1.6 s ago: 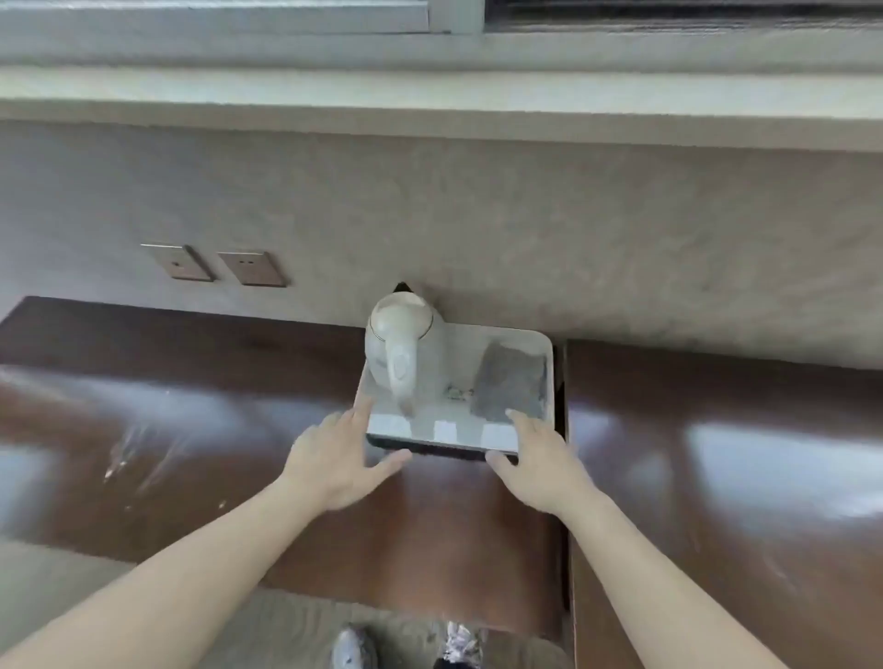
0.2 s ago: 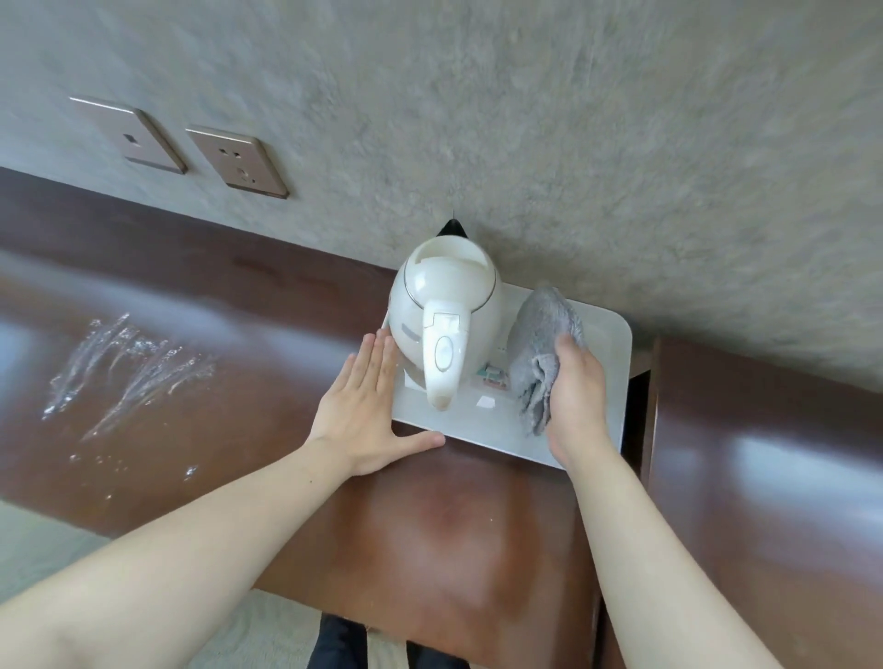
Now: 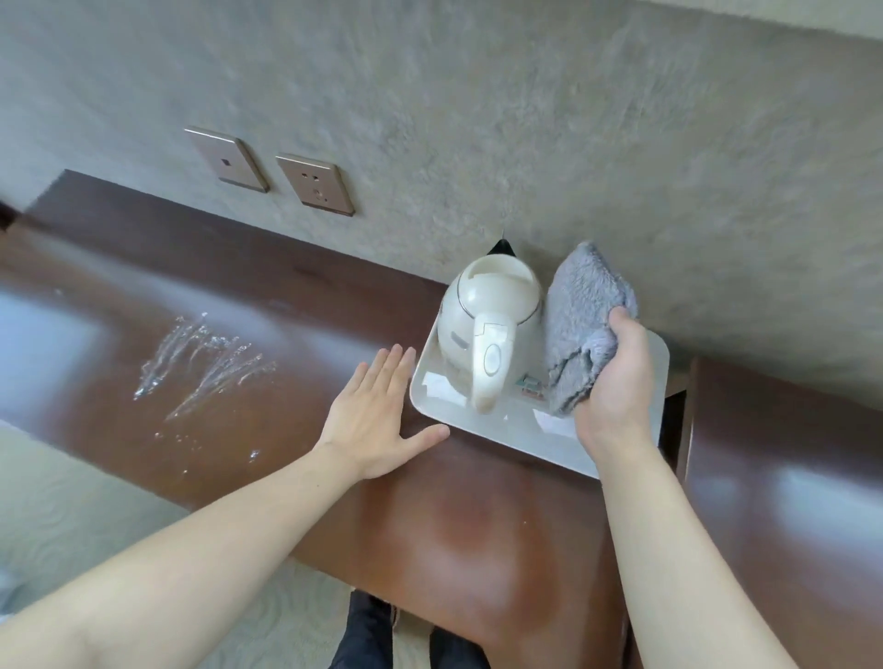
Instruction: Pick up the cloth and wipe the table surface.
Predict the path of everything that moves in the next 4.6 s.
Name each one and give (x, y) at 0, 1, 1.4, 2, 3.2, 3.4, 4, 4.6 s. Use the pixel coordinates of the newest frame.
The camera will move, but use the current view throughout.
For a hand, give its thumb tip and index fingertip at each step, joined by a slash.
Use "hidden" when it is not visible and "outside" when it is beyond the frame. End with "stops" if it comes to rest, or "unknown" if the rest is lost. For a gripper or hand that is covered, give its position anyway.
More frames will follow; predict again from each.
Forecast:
gray folded cleaning cloth: (585, 324) (217, 416) (169, 419) (129, 444) (194, 332) (162, 400) (217, 293) (124, 422)
left hand: (446, 426)/(406, 345) (79, 421)/(91, 372) (104, 395)/(104, 338) (121, 404)/(118, 338) (107, 379)/(120, 339) (108, 371)/(107, 332) stops
right hand: (606, 310)/(577, 298) (261, 390)/(228, 382) (187, 417)/(186, 409) (115, 437)/(156, 403) (165, 328)/(194, 299) (143, 398)/(180, 366) (179, 278)/(212, 256) (114, 419)/(153, 388)

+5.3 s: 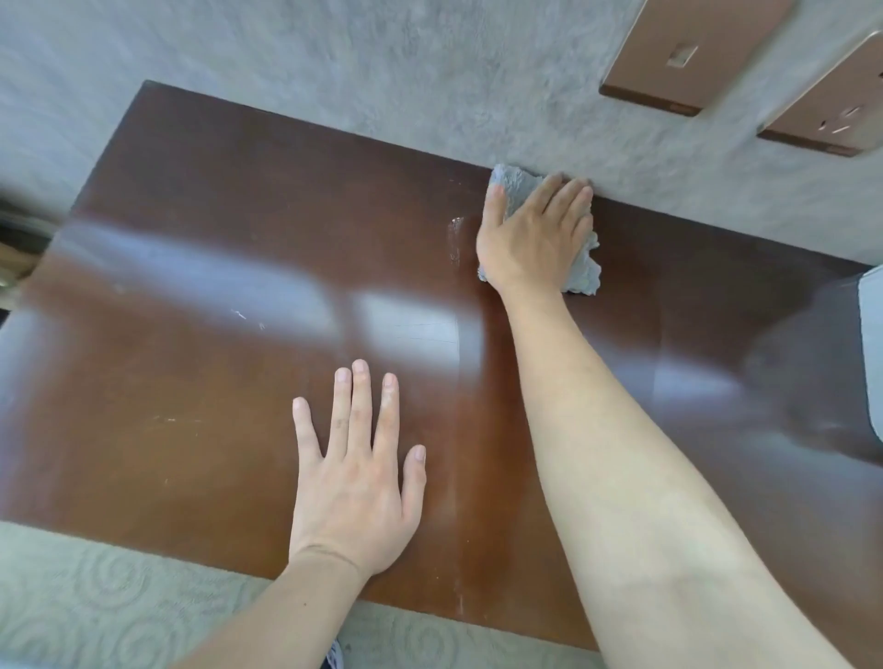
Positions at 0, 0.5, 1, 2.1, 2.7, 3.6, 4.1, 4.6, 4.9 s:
gray folded cleaning cloth: (539, 232) (504, 385) (500, 234) (466, 315) (443, 226) (522, 374) (486, 407) (488, 544) (575, 476)
left hand: (410, 445)/(379, 379) (407, 448)/(377, 386) (408, 449)/(378, 387) (406, 446)/(377, 382) (407, 444)/(379, 378) (407, 443)/(380, 377) (393, 448)/(371, 385) (390, 444)/(373, 379) (387, 426)/(361, 354)
right hand: (503, 190)/(565, 181) (457, 389)/(491, 326) (466, 194)/(499, 200) (437, 316)/(434, 288) (408, 226)/(403, 188) (469, 383)/(497, 329) (437, 408)/(462, 352) (437, 553)/(458, 486) (525, 472)/(554, 414)

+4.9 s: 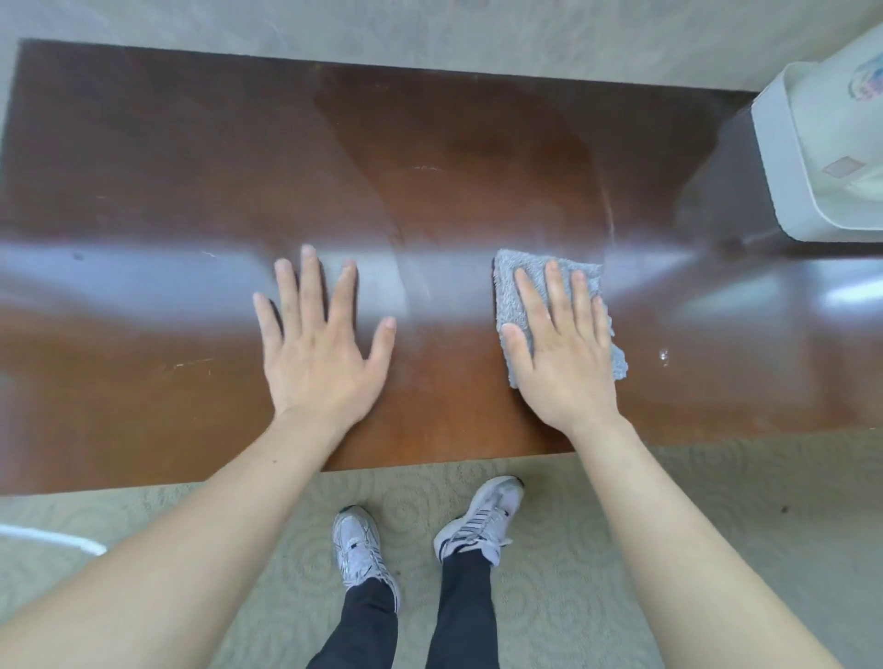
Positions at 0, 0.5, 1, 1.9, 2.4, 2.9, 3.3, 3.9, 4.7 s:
gray folded cleaning cloth: (555, 317) (421, 234) (432, 386) (673, 323) (609, 141) (686, 212) (624, 148) (724, 233) (784, 312)
left hand: (383, 320)/(340, 264) (340, 292)/(293, 236) (331, 286)/(291, 240) (584, 263)/(523, 197) (574, 263)/(517, 202) (565, 271)/(505, 217) (569, 264)/(509, 209) (573, 264)/(514, 206) (587, 252)/(525, 188)
right hand: (513, 326)/(525, 274) (377, 252)/(388, 189) (387, 410)/(403, 347) (632, 320)/(657, 278) (573, 145)/(585, 99) (651, 210)/(687, 170) (586, 154)/(601, 108) (693, 229)/(709, 188) (752, 302)/(786, 273)

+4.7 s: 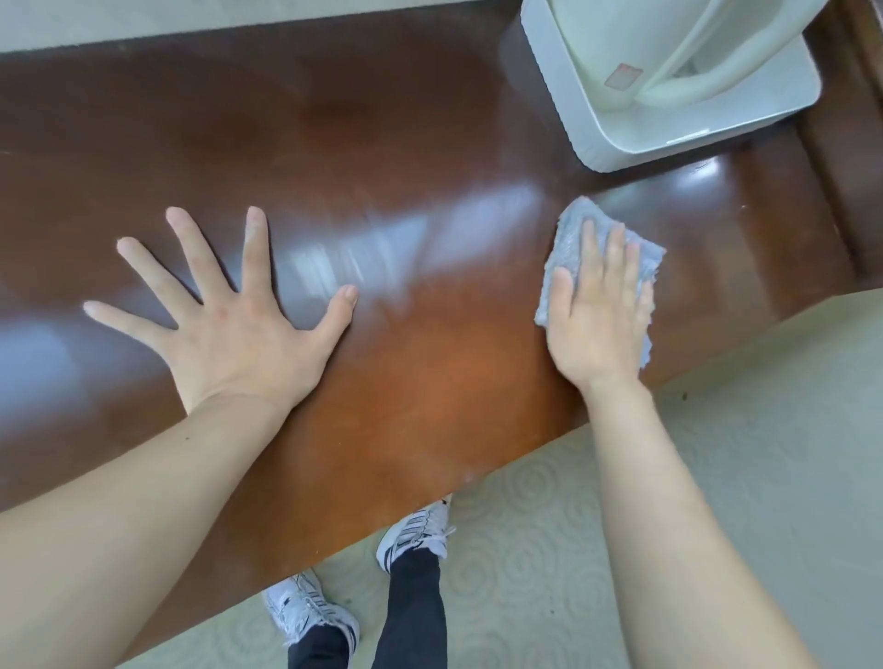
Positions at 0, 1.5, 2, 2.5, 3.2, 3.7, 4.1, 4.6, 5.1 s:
gray folded cleaning cloth: (599, 280) (457, 154) (476, 393) (473, 318) (425, 208) (368, 148) (434, 288) (400, 264) (392, 499)
left hand: (344, 286)/(243, 218) (347, 297)/(251, 229) (345, 305)/(255, 242) (338, 301)/(247, 240) (338, 305)/(245, 242) (327, 295)/(244, 234) (328, 295)/(244, 237) (310, 295)/(222, 233) (240, 563)/(161, 469)
right hand: (565, 278)/(593, 233) (420, 144)/(444, 97) (431, 395)/(456, 341) (436, 327)/(464, 270) (381, 219)/(407, 164) (326, 168)/(325, 106) (399, 316)/(403, 254) (363, 292)/(357, 228) (404, 472)/(363, 480)

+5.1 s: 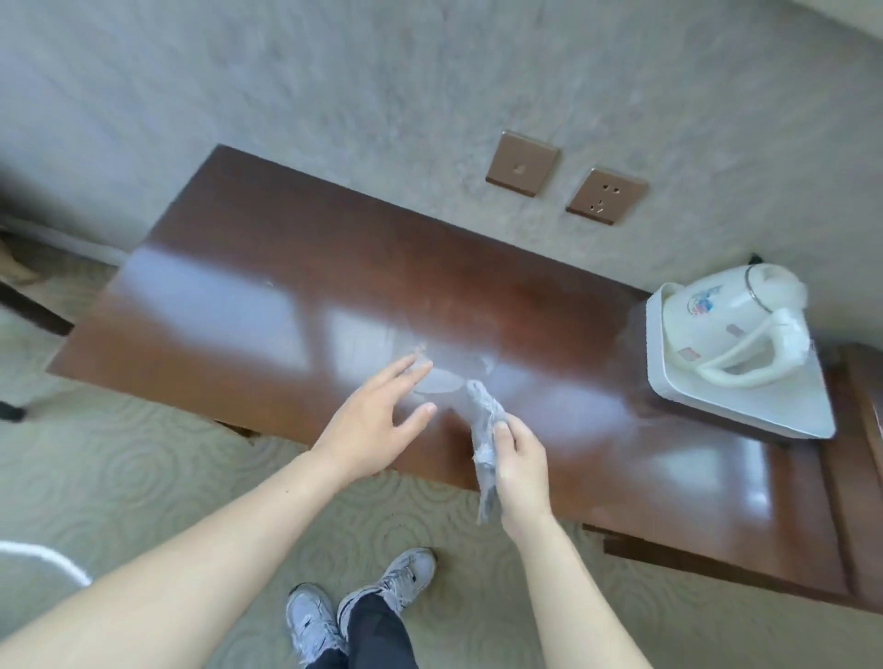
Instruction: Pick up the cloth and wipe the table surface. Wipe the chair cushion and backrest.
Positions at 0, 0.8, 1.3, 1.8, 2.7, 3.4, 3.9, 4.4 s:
gray folded cleaning cloth: (484, 439) hidden hidden hidden outside outside outside outside

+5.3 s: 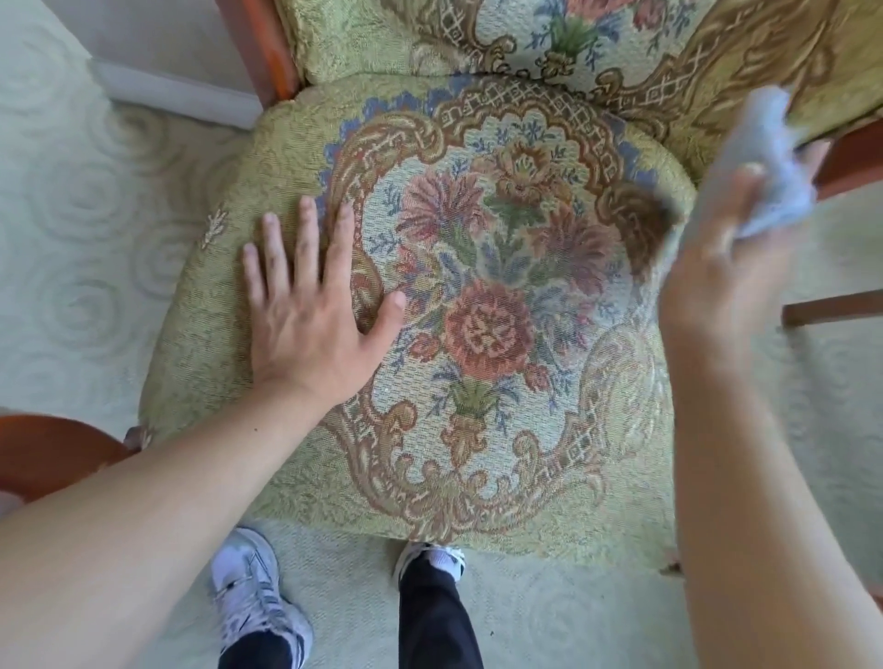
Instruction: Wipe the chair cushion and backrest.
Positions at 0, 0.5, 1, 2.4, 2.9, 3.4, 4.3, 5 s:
gray folded cleaning cloth: (749, 179) (555, 324) (740, 241) (527, 263) (497, 419) outside hidden hidden
left hand: (394, 287)/(337, 208) (392, 287)/(337, 206) (390, 288)/(340, 203) (381, 310)/(337, 225) (395, 323)/(354, 252) outside unknown
right hand: (746, 158)/(736, 164) (501, 355)/(512, 292) (797, 225)/(714, 249) (461, 265)/(498, 210) (502, 433)/(456, 427) outside unknown

